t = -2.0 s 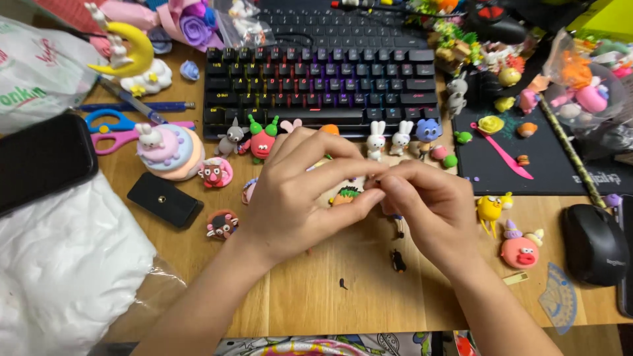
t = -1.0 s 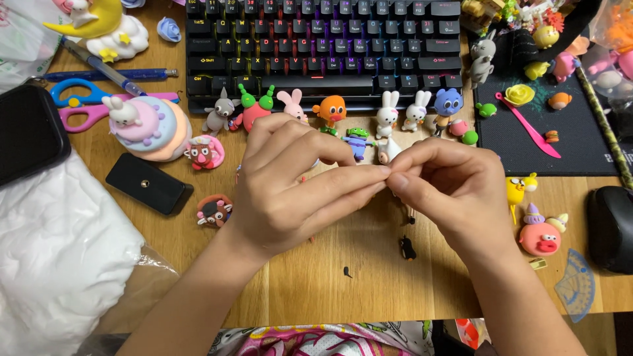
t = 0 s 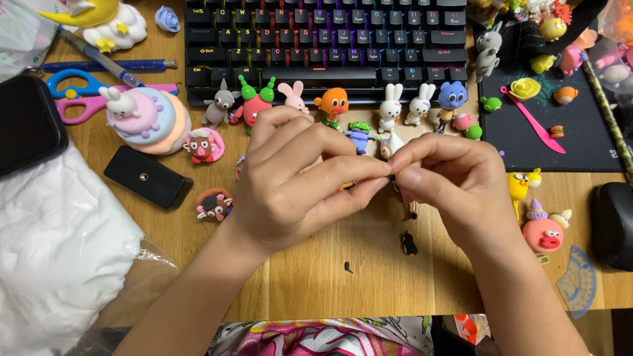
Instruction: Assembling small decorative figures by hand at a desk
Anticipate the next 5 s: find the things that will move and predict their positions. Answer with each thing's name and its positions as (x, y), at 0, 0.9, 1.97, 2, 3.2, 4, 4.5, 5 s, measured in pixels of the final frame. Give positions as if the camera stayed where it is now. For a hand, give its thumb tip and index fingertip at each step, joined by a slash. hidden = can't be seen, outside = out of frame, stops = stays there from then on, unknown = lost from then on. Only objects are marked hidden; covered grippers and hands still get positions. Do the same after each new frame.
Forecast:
left hand: (384, 166)/(384, 165) (367, 159)/(378, 147) (369, 157)/(371, 153) (369, 158)/(373, 150) (369, 159)/(370, 156) (351, 150)/(355, 175) (376, 164)/(375, 155) (374, 168)/(378, 163)
right hand: (401, 172)/(393, 168) (415, 158)/(398, 155) (407, 161)/(400, 156) (405, 163)/(397, 156) (408, 150)/(412, 156) (420, 143)/(405, 156) (420, 143)/(409, 149) (424, 148)/(410, 155)

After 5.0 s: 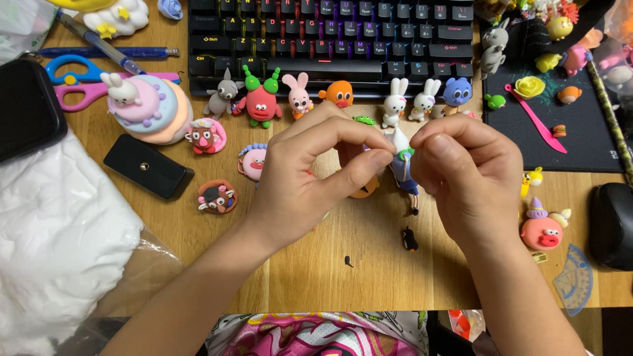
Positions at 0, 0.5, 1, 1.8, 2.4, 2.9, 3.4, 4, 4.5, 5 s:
tiny black clay piece: hidden (423, 133) (407, 125) (404, 128) (407, 123) (403, 126) (403, 126) (404, 124) (455, 115) hidden
left hand: (384, 155)/(388, 151) (381, 152)/(387, 144) (379, 147)/(380, 134) (379, 149)/(380, 139) (368, 139)/(376, 114) (360, 135)/(363, 128) (361, 136)/(363, 129) (346, 114)/(368, 109) (352, 132)/(367, 115) (378, 153)/(387, 146)
right hand: (433, 138)/(417, 145) (449, 141)/(411, 133) (444, 135)/(400, 121) (439, 136)/(397, 124) (427, 140)/(400, 119) (424, 144)/(396, 123) (426, 143)/(396, 123) (424, 143)/(396, 122) (479, 155)/(444, 110) (452, 268)/(473, 238)

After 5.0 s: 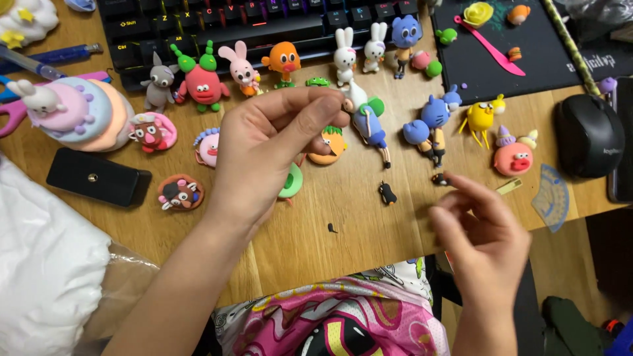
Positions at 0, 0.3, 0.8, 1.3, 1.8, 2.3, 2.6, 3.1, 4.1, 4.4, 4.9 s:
small black clay penguin: (387, 194) (387, 194) (394, 196) (347, 90) (322, 84) (332, 88) (330, 87) (319, 80) (322, 87) stops
tiny black clay piece: hidden hidden hidden (359, 0) (342, 12) (354, 19) (359, 24) (359, 42) (358, 72) (356, 73) (358, 66)
left hand: (332, 104)/(342, 98) (330, 103)/(339, 91) (317, 97)/(353, 88) (321, 126)/(285, 39) (303, 101)/(275, 38) (311, 104)/(283, 42) (313, 105)/(284, 40) (303, 97)/(268, 35) stops
right hand: (435, 210)/(450, 177) (378, 214)/(414, 175) (392, 204)/(421, 171) (367, 93)/(347, 6) (350, 82)/(338, 15) (346, 92)/(345, 21) (364, 81)/(352, 25) (347, 90)/(334, 52) (354, 81)/(351, 65) (353, 81)/(350, 64) (361, 71)/(353, 66)

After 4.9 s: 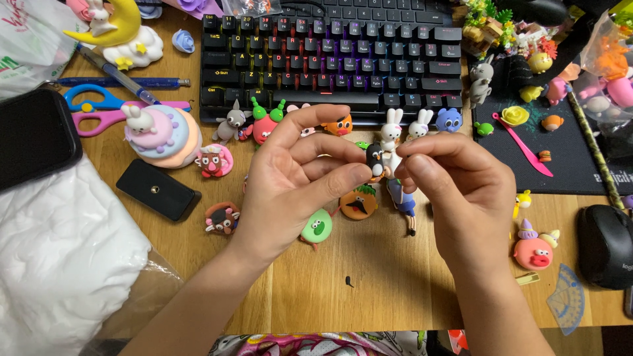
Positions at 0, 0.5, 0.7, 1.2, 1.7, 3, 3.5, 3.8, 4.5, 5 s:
small black clay penguin: (375, 161) (375, 163) (394, 191) (407, 264) (401, 259) stops
tiny black clay piece: (411, 154) (414, 149) (458, 125) (484, 110) (419, 145) hidden hidden hidden hidden hidden
left hand: (364, 175)/(343, 117) (366, 177)/(345, 119) (388, 202)/(375, 143) (383, 248)/(424, 246) (367, 175)/(373, 143) (360, 169)/(373, 153) (356, 166)/(363, 148) (361, 167)/(355, 164) (344, 278)/(340, 300) (365, 280)/(347, 296)
right hand: (412, 158)/(405, 152) (431, 155)/(407, 143) (475, 131)/(454, 117) (505, 117)/(475, 101) (439, 149)/(412, 137) (399, 154)/(390, 146) (377, 162)/(369, 157) (372, 164)/(374, 164) (429, 154)/(413, 150) (463, 139)/(445, 155)

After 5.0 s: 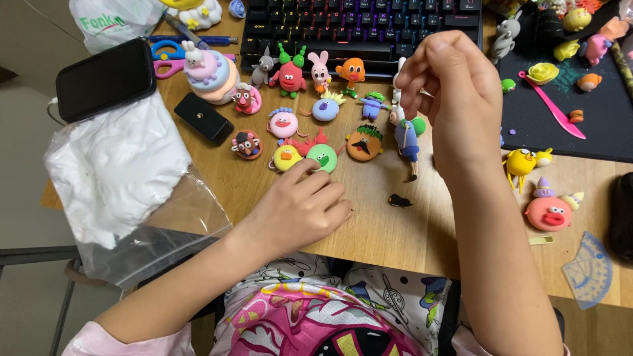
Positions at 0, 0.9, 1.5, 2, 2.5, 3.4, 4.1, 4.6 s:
small black clay scrap: (352, 212) (334, 212) stops
left hand: (353, 198)/(335, 210) (330, 206)/(322, 212) (351, 68)/(357, 58) (341, 77)/(349, 64) (339, 75)/(341, 69) (342, 81)/(348, 70) (338, 70)/(338, 66) (317, 61)/(315, 84)
right hand: (432, 43)/(420, 63) (413, 48)/(411, 43) (408, 50)/(393, 91) (368, 89)/(361, 94) (367, 97)/(360, 94) (371, 98)/(363, 97) (372, 86)/(356, 87) (366, 84)/(354, 84)

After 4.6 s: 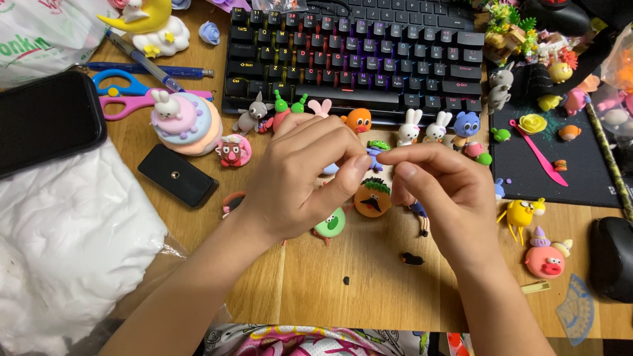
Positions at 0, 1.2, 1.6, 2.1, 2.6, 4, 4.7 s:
left hand: (363, 159)/(351, 175) (367, 168)/(365, 169) (368, 156)/(370, 162) (374, 156)/(382, 160) (376, 161)/(384, 157) (379, 168)/(392, 153) (372, 158)/(371, 160)
right hand: (399, 165)/(381, 158) (395, 174)/(383, 164) (384, 177)/(384, 168) (391, 174)/(389, 168) (390, 174)/(390, 168) (407, 175)/(396, 165) (400, 172)/(392, 166)

